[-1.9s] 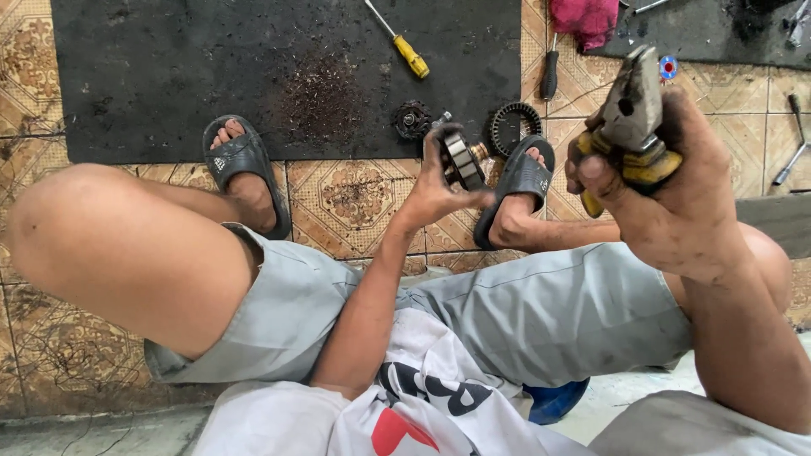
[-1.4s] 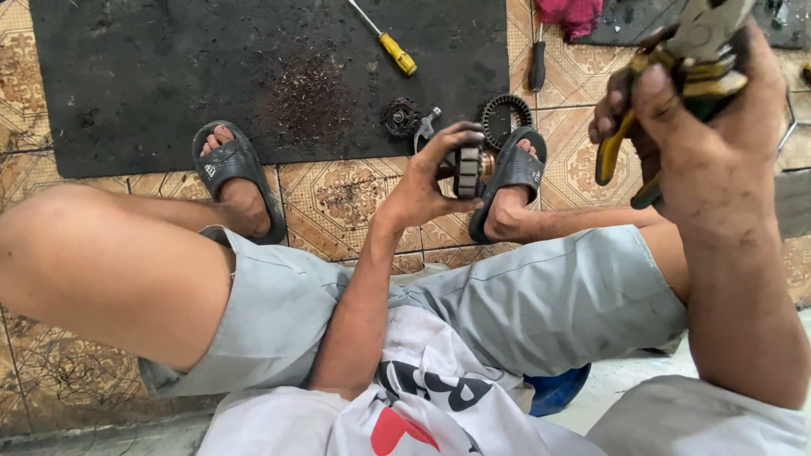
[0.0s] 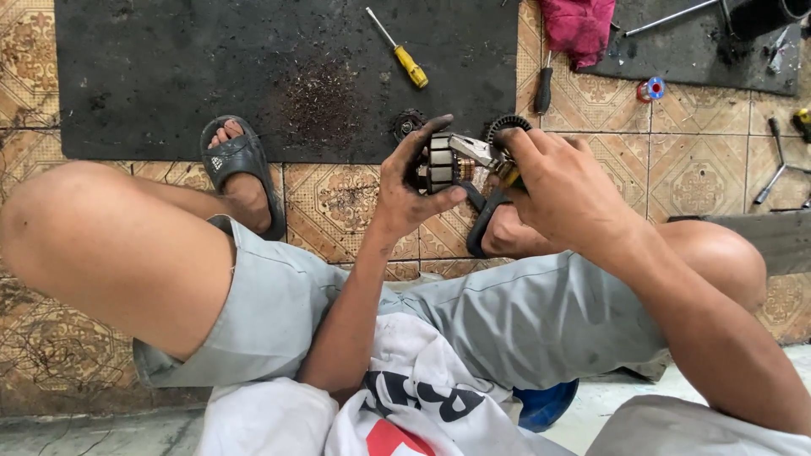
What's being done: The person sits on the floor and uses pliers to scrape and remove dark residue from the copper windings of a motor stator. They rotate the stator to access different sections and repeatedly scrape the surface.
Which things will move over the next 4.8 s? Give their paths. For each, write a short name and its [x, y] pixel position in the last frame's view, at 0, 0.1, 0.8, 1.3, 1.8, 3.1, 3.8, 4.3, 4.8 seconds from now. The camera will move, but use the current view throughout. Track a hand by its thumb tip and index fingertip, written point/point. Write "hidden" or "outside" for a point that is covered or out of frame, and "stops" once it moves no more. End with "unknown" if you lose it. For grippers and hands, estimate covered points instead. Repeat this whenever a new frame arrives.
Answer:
round motor stator with copper windings: [437, 163] [439, 165] [442, 190] [454, 167] [431, 149] [431, 143] [416, 157] [416, 148] [429, 151]
pliers with yellow and green handles: [494, 162] [493, 162] [494, 196] [497, 207] [519, 181] [555, 183] [545, 159] [515, 174] [505, 176]
left hand: [475, 202]/[451, 121] [476, 200]/[452, 122] [455, 233]/[474, 155] [476, 217]/[473, 135] [476, 174]/[437, 117] [459, 166]/[443, 121] [407, 168]/[398, 124] [457, 179]/[408, 117] [474, 183]/[416, 115]
right hand: [519, 196]/[508, 143] [520, 198]/[509, 142] [488, 232]/[493, 202] [493, 253]/[498, 224] [503, 208]/[506, 192] [557, 223]/[543, 192] [531, 193]/[527, 152] [506, 202]/[498, 156] [497, 200]/[498, 168]

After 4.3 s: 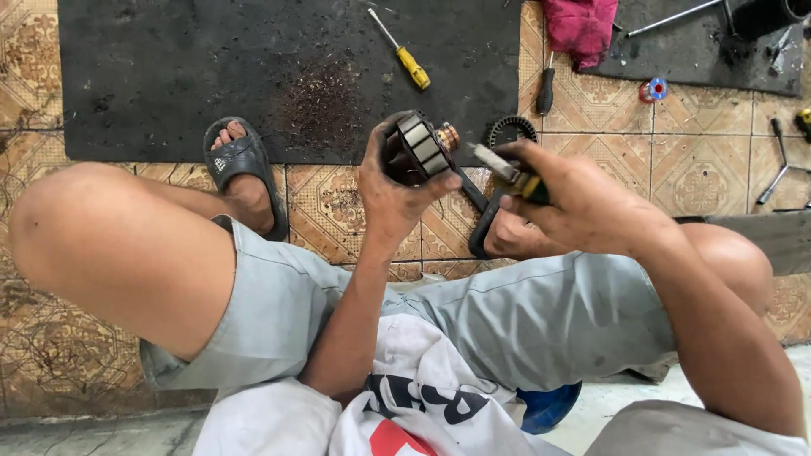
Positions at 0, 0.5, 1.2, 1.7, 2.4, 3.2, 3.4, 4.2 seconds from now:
round motor stator with copper windings: [416, 151] [429, 154] [437, 170] [439, 170] [428, 169] [413, 176] [413, 177] [438, 211]
pliers with yellow and green handles: [514, 176] [504, 178] [496, 193] [481, 194] [465, 199] [499, 207] [500, 208] [491, 197]
left hand: [457, 182]/[408, 119] [474, 185]/[415, 118] [447, 185]/[448, 129] [419, 167]/[437, 190] [408, 163]/[444, 143] [471, 215]/[405, 128] [470, 217]/[408, 129] [426, 179]/[471, 200]
right hand: [506, 204]/[497, 159] [496, 202]/[498, 171] [485, 223]/[490, 197] [467, 218]/[490, 194] [464, 224]/[486, 199] [487, 238]/[505, 205] [490, 236]/[498, 200] [485, 216]/[500, 180]

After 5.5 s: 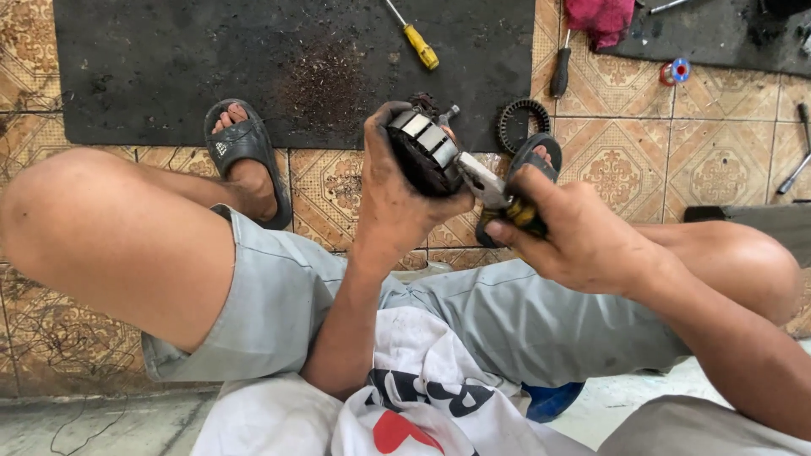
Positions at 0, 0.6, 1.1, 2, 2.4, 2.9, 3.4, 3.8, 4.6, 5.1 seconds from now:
round motor stator with copper windings: [424, 153] [427, 160] [440, 175] [394, 161] [389, 166] [397, 168] [420, 184] [467, 184] [479, 211] [445, 159]
pliers with yellow and green handles: [502, 199] [518, 197] [499, 205] [471, 175] [473, 173] [468, 193] [493, 189] [516, 180] [677, 109] [728, 114]
left hand: [468, 191]/[408, 109] [485, 199]/[417, 113] [410, 136]/[420, 130] [389, 146]/[373, 140] [399, 153]/[365, 144] [388, 151]/[368, 139] [391, 179]/[394, 142] [498, 244]/[469, 137] [475, 250]/[488, 174] [469, 211]/[461, 132]
right hand: [495, 229]/[515, 205] [508, 223]/[520, 197] [493, 225]/[510, 196] [500, 209]/[484, 155] [496, 204]/[488, 158] [500, 209]/[480, 173] [476, 223]/[480, 171] [502, 209]/[517, 158] [634, 97]/[688, 69] [788, 49]/[738, 55]

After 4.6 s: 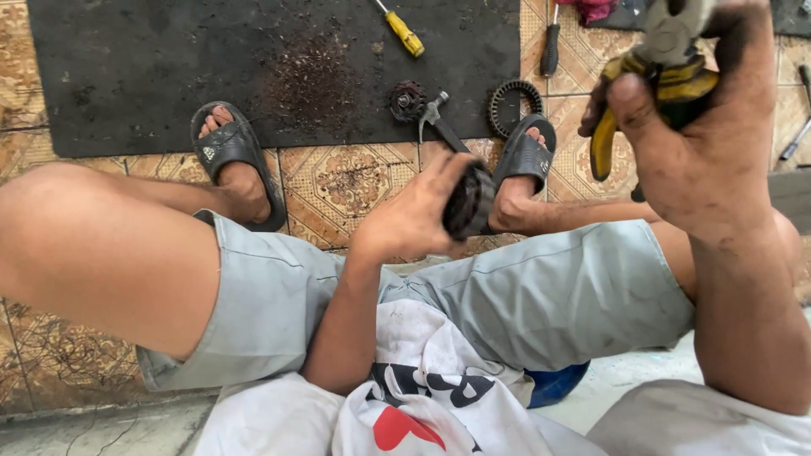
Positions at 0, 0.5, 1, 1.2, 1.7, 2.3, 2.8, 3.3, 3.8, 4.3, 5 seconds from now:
round motor stator with copper windings: [468, 200] [430, 149] [414, 148] [418, 147] [436, 153] [432, 155] [429, 158] [427, 159] [419, 152] [431, 158] [434, 169]
pliers with yellow and green handles: [659, 82] [718, 84] [664, 112] [652, 119] [486, 141] [477, 143] [474, 150] [486, 157] [483, 136] [486, 146] [478, 161]
left hand: [466, 240]/[475, 161] [457, 201]/[446, 120] [446, 181]/[400, 135] [453, 143]/[417, 131] [479, 175]/[417, 124] [475, 172]/[411, 129] [473, 180]/[410, 128] [465, 181]/[401, 126] [463, 164]/[421, 103] [470, 170]/[429, 99] [429, 157]/[451, 122]
right hand: [614, 72]/[669, 39] [777, 10]/[726, 19] unknown

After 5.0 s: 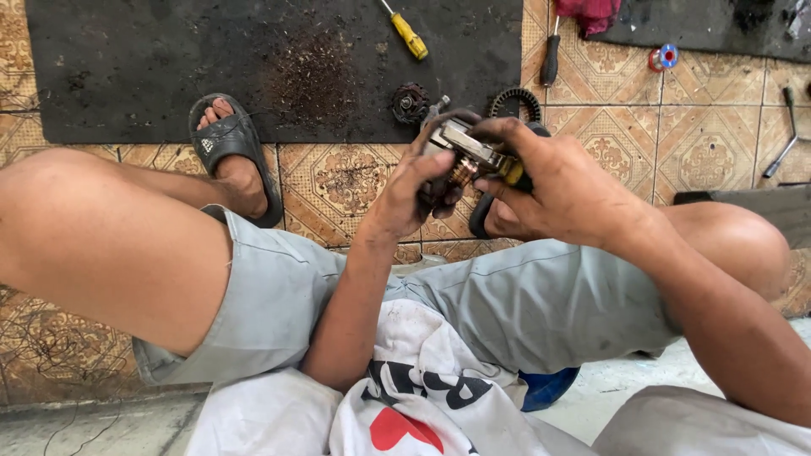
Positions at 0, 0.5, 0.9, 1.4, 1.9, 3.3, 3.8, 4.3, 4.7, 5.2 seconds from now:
round motor stator with copper windings: [447, 165] [428, 155] [416, 155] [445, 174] [415, 130] [372, 122] [419, 129] [312, 137] [325, 108] [413, 140]
pliers with yellow and green handles: [492, 158] [479, 162] [476, 157] [559, 115] [664, 93] hidden [753, 77] [651, 133] [580, 172] [482, 156]
left hand: [445, 152]/[466, 119] [408, 126]/[450, 107] [391, 130]/[443, 105] [472, 196]/[479, 132] [422, 144]/[433, 95] [372, 91]/[390, 93] [448, 155]/[428, 96] [278, 106]/[301, 116] [361, 103]/[316, 81] [473, 170]/[411, 97]
right hand: [481, 185]/[475, 132] [471, 183]/[472, 137] [464, 185]/[468, 136] [531, 133]/[556, 92] [643, 74]/[689, 33] unknown

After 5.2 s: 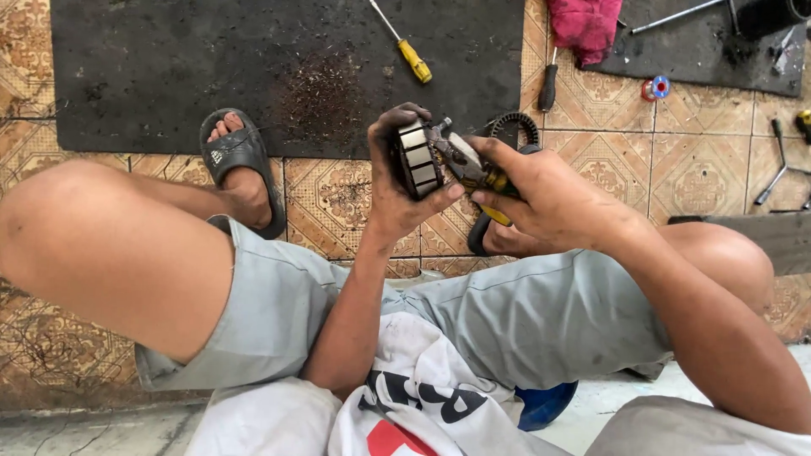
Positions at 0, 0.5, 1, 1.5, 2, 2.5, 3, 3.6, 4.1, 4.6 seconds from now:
round motor stator with copper windings: [417, 158] [431, 164] [438, 160] [469, 195] [450, 175] [438, 159] [437, 157] [442, 166] [452, 170] [460, 187]
pliers with yellow and green handles: [482, 175] [485, 174] [506, 185] [641, 129] [717, 135] [697, 113] [488, 168] [492, 162] [508, 198] [600, 119]
left hand: [473, 188]/[416, 118] [486, 198]/[425, 130] [476, 193]/[437, 120] [489, 237]/[482, 163] [460, 210]/[461, 138] [474, 193]/[438, 127] [477, 192]/[434, 127] [478, 211]/[446, 138] [469, 203]/[446, 131] [471, 235]/[465, 160]
right hand: [475, 204]/[466, 150] [477, 205]/[477, 161] [497, 211]/[496, 174] [620, 123]/[633, 99] [766, 89]/[694, 110] [682, 98]/[660, 104] [494, 197]/[489, 158] [497, 190]/[497, 157] [488, 211]/[489, 190] [576, 120]/[579, 110]

